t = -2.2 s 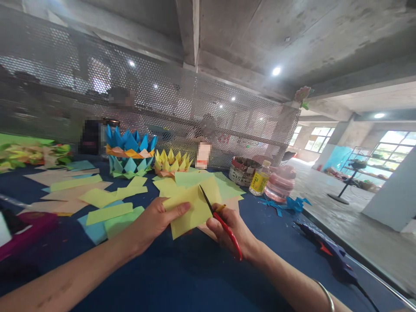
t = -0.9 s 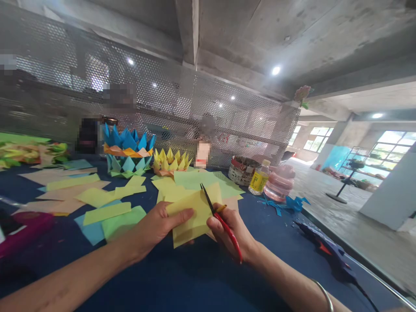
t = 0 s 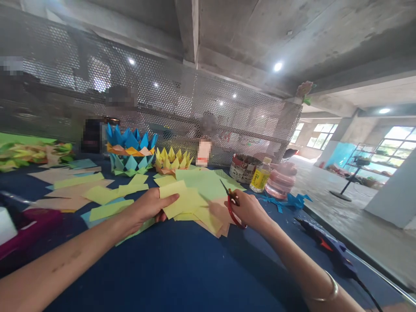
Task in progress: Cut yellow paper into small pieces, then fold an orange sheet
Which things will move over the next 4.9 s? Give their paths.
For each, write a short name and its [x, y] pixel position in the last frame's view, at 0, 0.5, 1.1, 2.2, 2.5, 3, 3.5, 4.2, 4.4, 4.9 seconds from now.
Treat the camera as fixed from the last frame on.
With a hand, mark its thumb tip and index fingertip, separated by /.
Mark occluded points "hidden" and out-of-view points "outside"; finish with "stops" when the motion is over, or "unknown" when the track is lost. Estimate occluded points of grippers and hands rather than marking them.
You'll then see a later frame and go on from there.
red and yellow scissors: [233, 205] [241, 207] stops
yellow paper strip: [110, 210] [110, 210] [110, 210] [110, 210] [110, 210] [110, 210] [116, 207] [124, 203] [112, 196] [83, 179]
right hand: [229, 201]/[231, 202] [210, 218]/[215, 215] [215, 222]/[213, 218] [210, 221]/[211, 219] [212, 221]/[211, 225] [208, 216]/[207, 222] [207, 215]/[203, 214] [209, 218]/[204, 215] [208, 219]/[203, 217] [209, 222]/[202, 221]

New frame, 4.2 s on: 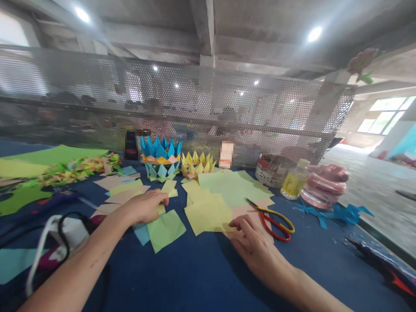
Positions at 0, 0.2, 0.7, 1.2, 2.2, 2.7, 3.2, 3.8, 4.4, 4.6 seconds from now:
stack of yellow paper pieces: [205, 216] [205, 216] [205, 216] [205, 216] [206, 214] [206, 213] [212, 194] [213, 214] [214, 219] [214, 221]
blue paper square: [142, 233] [142, 233] [142, 233] [147, 239] [164, 257] stops
yellow paper strip: [158, 211] [148, 205] [127, 191] stops
left hand: [152, 212]/[165, 209] [161, 205]/[158, 203] [149, 210]/[163, 206] unknown
right hand: [236, 236]/[231, 231] [236, 237]/[230, 233] [237, 240]/[229, 238] [236, 239]/[229, 240] [228, 221]/[233, 208] [202, 219]/[214, 191] [216, 198]/[223, 183] [219, 223]/[224, 199] [222, 229]/[219, 214] [218, 231]/[218, 216]

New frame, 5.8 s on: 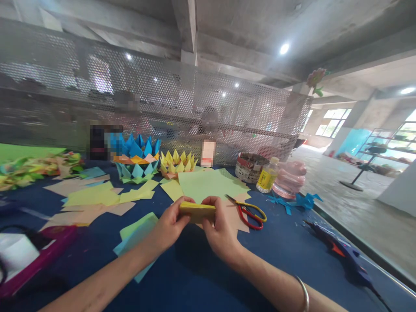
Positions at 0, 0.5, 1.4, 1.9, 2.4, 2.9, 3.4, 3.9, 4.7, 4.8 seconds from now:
stack of yellow paper pieces: [197, 212] [197, 214] [198, 214] [173, 206] [160, 216] [162, 215] [168, 217] stops
left hand: [192, 217]/[195, 206] [191, 217]/[197, 207] [196, 212]/[197, 206] [171, 203]/[171, 202] [152, 208]/[155, 207] [152, 210]/[155, 193] [149, 212]/[157, 198] [152, 208]/[156, 197] [176, 212]/[180, 204] [172, 209]/[175, 197]
right hand: [207, 224]/[204, 207] [207, 226]/[205, 205] [207, 216]/[205, 207] [215, 209]/[212, 201] [218, 209]/[213, 202] [210, 222]/[210, 213] [224, 219]/[212, 213] [229, 206]/[223, 208] stops

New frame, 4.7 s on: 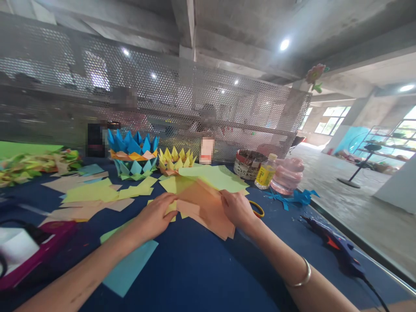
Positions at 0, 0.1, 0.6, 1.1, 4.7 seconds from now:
large light green sheet: [209, 177] [209, 178] [206, 183] [209, 208] [209, 208]
left hand: [175, 207]/[179, 199] [171, 205]/[174, 193] [176, 209]/[179, 201] [176, 210]/[179, 206] [172, 180]/[174, 176]
right hand: [226, 198]/[222, 200] [225, 199]/[221, 202] [204, 218]/[211, 208] [214, 213]/[215, 213] [267, 163]/[231, 171]

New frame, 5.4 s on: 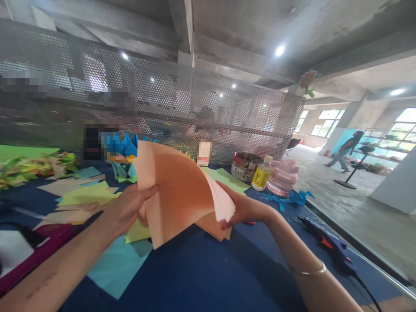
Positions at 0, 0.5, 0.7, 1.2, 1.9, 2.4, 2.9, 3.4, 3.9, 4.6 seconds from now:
large orange paper sheets: [181, 192] [196, 173] [191, 182] [192, 175] [211, 195] [202, 185] [200, 183] [198, 181] [197, 182] [188, 180]
left hand: [166, 183]/[167, 183] [163, 176]/[159, 175] [161, 180]/[154, 178] [164, 182]/[161, 180] [182, 201]/[187, 199] [177, 196]/[176, 189] [174, 191]/[174, 184] [173, 194]/[170, 189] stops
right hand: [226, 226]/[216, 180] [230, 182]/[225, 181] [228, 189]/[223, 181] [225, 189]/[221, 184] [241, 188]/[233, 182] [235, 197]/[229, 189] [233, 195]/[228, 187] [231, 196]/[226, 188] [228, 199]/[224, 191] [240, 178]/[233, 189]

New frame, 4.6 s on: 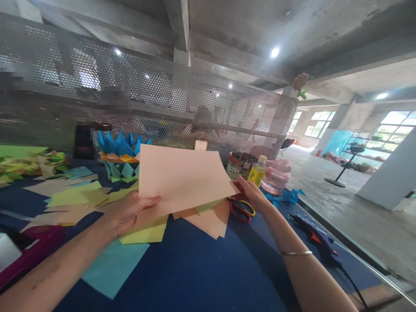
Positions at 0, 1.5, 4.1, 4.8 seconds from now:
large orange paper sheets: [184, 179] [202, 200] [213, 204] [211, 203]
left hand: [168, 194]/[168, 191] [189, 217]/[192, 207] unknown
right hand: [236, 177]/[228, 189] [203, 231]/[182, 210] [216, 228]/[198, 212] [221, 221]/[208, 205]

